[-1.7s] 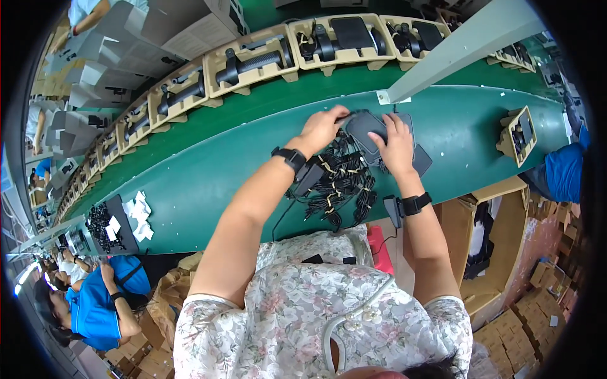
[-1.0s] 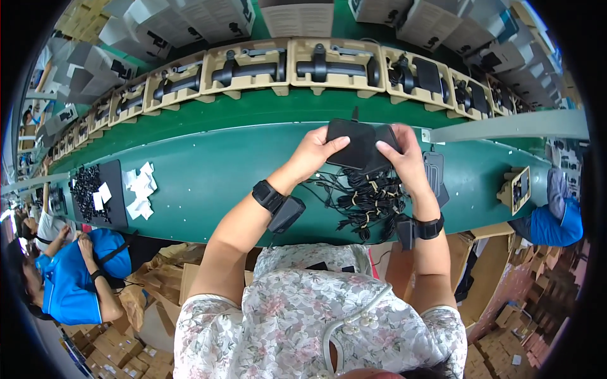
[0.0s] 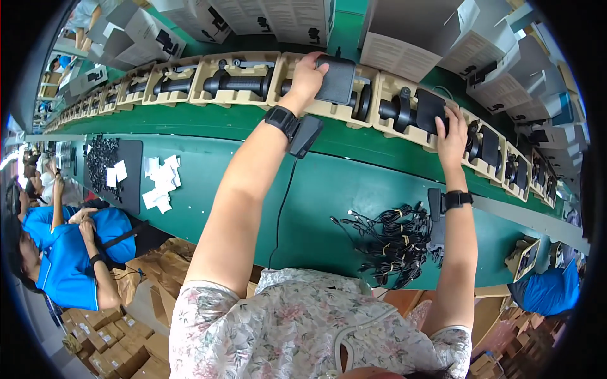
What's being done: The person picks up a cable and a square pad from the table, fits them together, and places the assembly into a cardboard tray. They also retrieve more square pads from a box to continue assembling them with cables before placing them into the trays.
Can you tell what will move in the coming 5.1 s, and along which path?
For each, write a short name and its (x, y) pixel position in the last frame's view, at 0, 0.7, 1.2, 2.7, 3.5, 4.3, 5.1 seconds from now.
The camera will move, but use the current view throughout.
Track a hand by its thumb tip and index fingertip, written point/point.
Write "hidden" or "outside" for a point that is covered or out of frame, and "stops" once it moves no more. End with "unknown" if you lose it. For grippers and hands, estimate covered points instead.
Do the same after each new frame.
dark square pad: (334, 80) (345, 72) (340, 82) (371, 89) stops
dark square pad: (432, 112) (447, 115) stops
bundled black cable: hidden hidden hidden hidden (420, 270) (448, 253) (441, 245)
left hand: (324, 66)/(325, 57) (337, 68)/(334, 65) (334, 80)/(326, 67) (348, 239)/(354, 232) (401, 293)/(404, 288) (440, 267)/(440, 263) (435, 253)/(436, 253)
right hand: (441, 117)/(450, 106) (352, 92)/(348, 89) (482, 155)/(483, 150) (372, 211)/(369, 200) (427, 272)/(419, 262) (452, 250)/(448, 247) (440, 248)/(442, 235)

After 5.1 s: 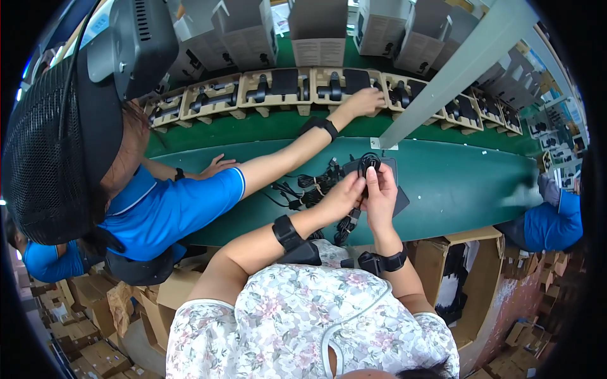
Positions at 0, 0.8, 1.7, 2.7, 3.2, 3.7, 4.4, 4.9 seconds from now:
dark square pad: (355, 173) (355, 173) (355, 173) (355, 173) (341, 174) (331, 168) (319, 150) (319, 167)
bundled black cable: (368, 170) (343, 80) hidden (347, 86) stops
bundled black cable: hidden hidden hidden hidden hidden (304, 180) (268, 181) (265, 192)
left hand: (364, 176)/(372, 182) (272, 189)/(271, 182) (250, 211)/(246, 207) (268, 196)/(266, 183) (300, 185)/(300, 175) (312, 184)/(308, 176) (282, 176)/(277, 177) (269, 197)/(265, 195)
right hand: (368, 172)/(367, 163) (344, 79)/(350, 78) (322, 73)/(331, 69) (366, 150)/(367, 146) (348, 180)/(357, 171) (330, 177)/(336, 171) (329, 145)/(335, 146) (324, 169)/(332, 171)

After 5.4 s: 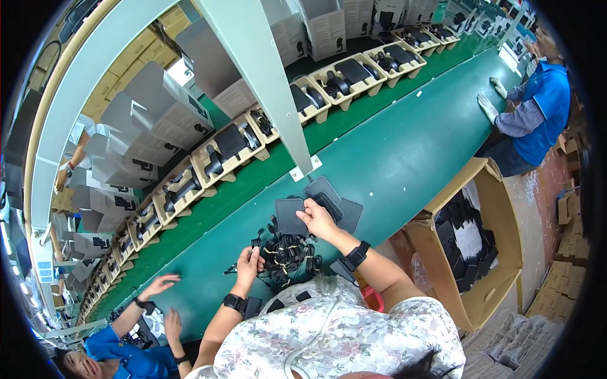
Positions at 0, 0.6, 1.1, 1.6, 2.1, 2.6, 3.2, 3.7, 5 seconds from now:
dark square pad: (291, 216) (247, 229) (254, 221) (282, 221) (211, 179) (190, 169) (166, 188) stops
bundled black cable: (255, 246) (224, 257) (232, 253) (247, 258) (223, 280) (197, 297) (191, 281) (197, 257) (211, 151)
left hand: (258, 248)/(258, 250) (231, 256)/(234, 254) (236, 254)/(238, 252) (250, 257)/(249, 263) (235, 273)/(236, 270) (218, 288)/(218, 284) (219, 269)/(217, 261) (231, 248)/(241, 241) (223, 289)/(221, 283)
right hand: (298, 213)/(304, 209) (256, 224)/(264, 220) (263, 214)/(269, 210) (287, 217)/(295, 213) (222, 168)/(231, 168) (189, 159)/(193, 145) (221, 276)/(220, 259) (223, 242)/(226, 225) (222, 139)/(231, 129)

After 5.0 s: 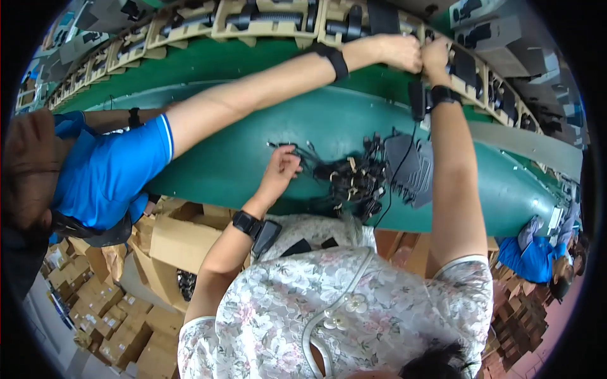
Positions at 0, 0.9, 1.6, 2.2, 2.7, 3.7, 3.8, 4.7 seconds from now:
bundled black cable: (432, 42) (462, 71) (462, 71) (462, 71) (462, 71) hidden hidden hidden
bundled black cable: hidden (357, 166) (385, 163) (367, 208) (444, 142) (378, 21) (414, 19) (423, 29)
left hand: (297, 163)/(294, 151) (351, 168)/(344, 153) (350, 166)/(340, 161) (362, 204)/(358, 200) (362, 129)/(358, 116) (189, 153)/(181, 149) (155, 140)/(145, 139) (134, 152)/(133, 151)
right hand: (427, 36)/(438, 39) (412, 144)/(418, 133) (381, 166)/(382, 151) (368, 210)/(371, 184) (435, 144)/(438, 129) (392, 10)/(411, 15) (414, 20)/(424, 22) (419, 41)/(423, 31)

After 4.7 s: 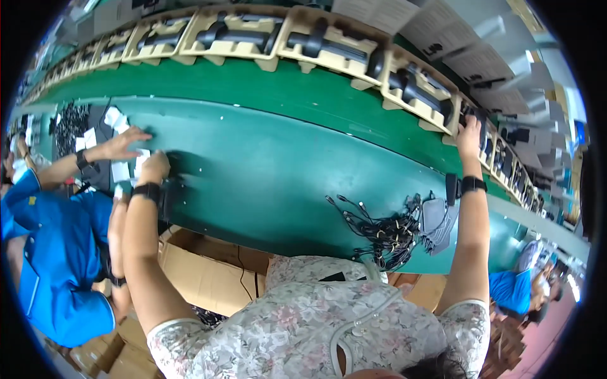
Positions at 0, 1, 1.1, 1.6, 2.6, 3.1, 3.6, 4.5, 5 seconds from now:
dark square pad: (434, 217) (434, 217) (434, 217) (434, 217) (434, 217) (434, 217) (434, 217) (401, 192) (469, 102)
small white packet: (143, 159) (406, 209) (437, 189) (382, 57) (367, 105) hidden hidden hidden hidden
bundled black cable: hidden hidden hidden hidden hidden hidden hidden (323, 187) (296, 182)
left hand: (162, 161)/(159, 159) (401, 204)/(400, 201) (415, 199)/(415, 191) (340, 207)/(340, 196) (362, 91)/(361, 94) (309, 137)/(311, 134) (316, 185)/(317, 178) (327, 194)/(328, 179) (303, 189)/(298, 174)
right hand: (462, 124)/(465, 117) (404, 214)/(402, 205) (438, 191)/(439, 183) (381, 54)/(392, 47) (381, 100)/(381, 98) (378, 57)/(381, 59) (375, 57)/(378, 55) (409, 197)/(417, 185) (451, 101)/(445, 95)

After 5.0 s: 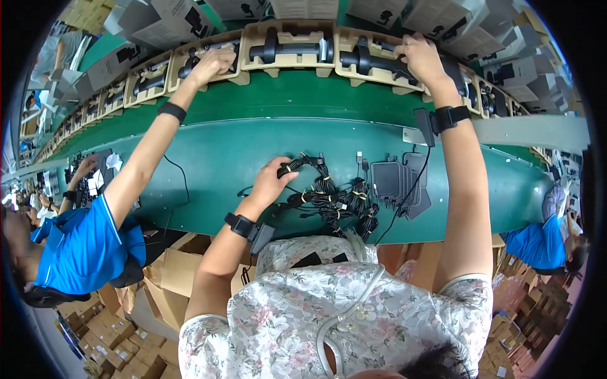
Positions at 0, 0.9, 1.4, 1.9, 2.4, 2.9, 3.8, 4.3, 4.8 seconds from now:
dark square pad: (423, 49) (402, 56) (416, 50) (416, 62) stops
bundled black cable: (287, 169) (280, 165) (275, 173) (276, 149) (294, 117) (324, 148) (315, 129) (319, 128) (300, 139)
bundled black cable: hidden (288, 103) (288, 103) (288, 103) (310, 100) (382, 116) (366, 95) (334, 131) (410, 65)
left hand: (295, 173)/(288, 161) (285, 170)/(280, 164) (281, 180)/(276, 174) (278, 154)/(270, 147) (301, 120)/(290, 117) (336, 141)/(340, 145) (327, 127)/(327, 127) (330, 124)/(336, 126) (309, 139)/(306, 139)
right hand: (409, 56)/(401, 53) (405, 54)/(420, 44) (426, 44)/(428, 43) (422, 56)/(430, 55) (337, 123)/(334, 126) (397, 113)/(383, 105) (360, 97)/(359, 92) (344, 128)/(345, 116) (402, 68)/(412, 68)

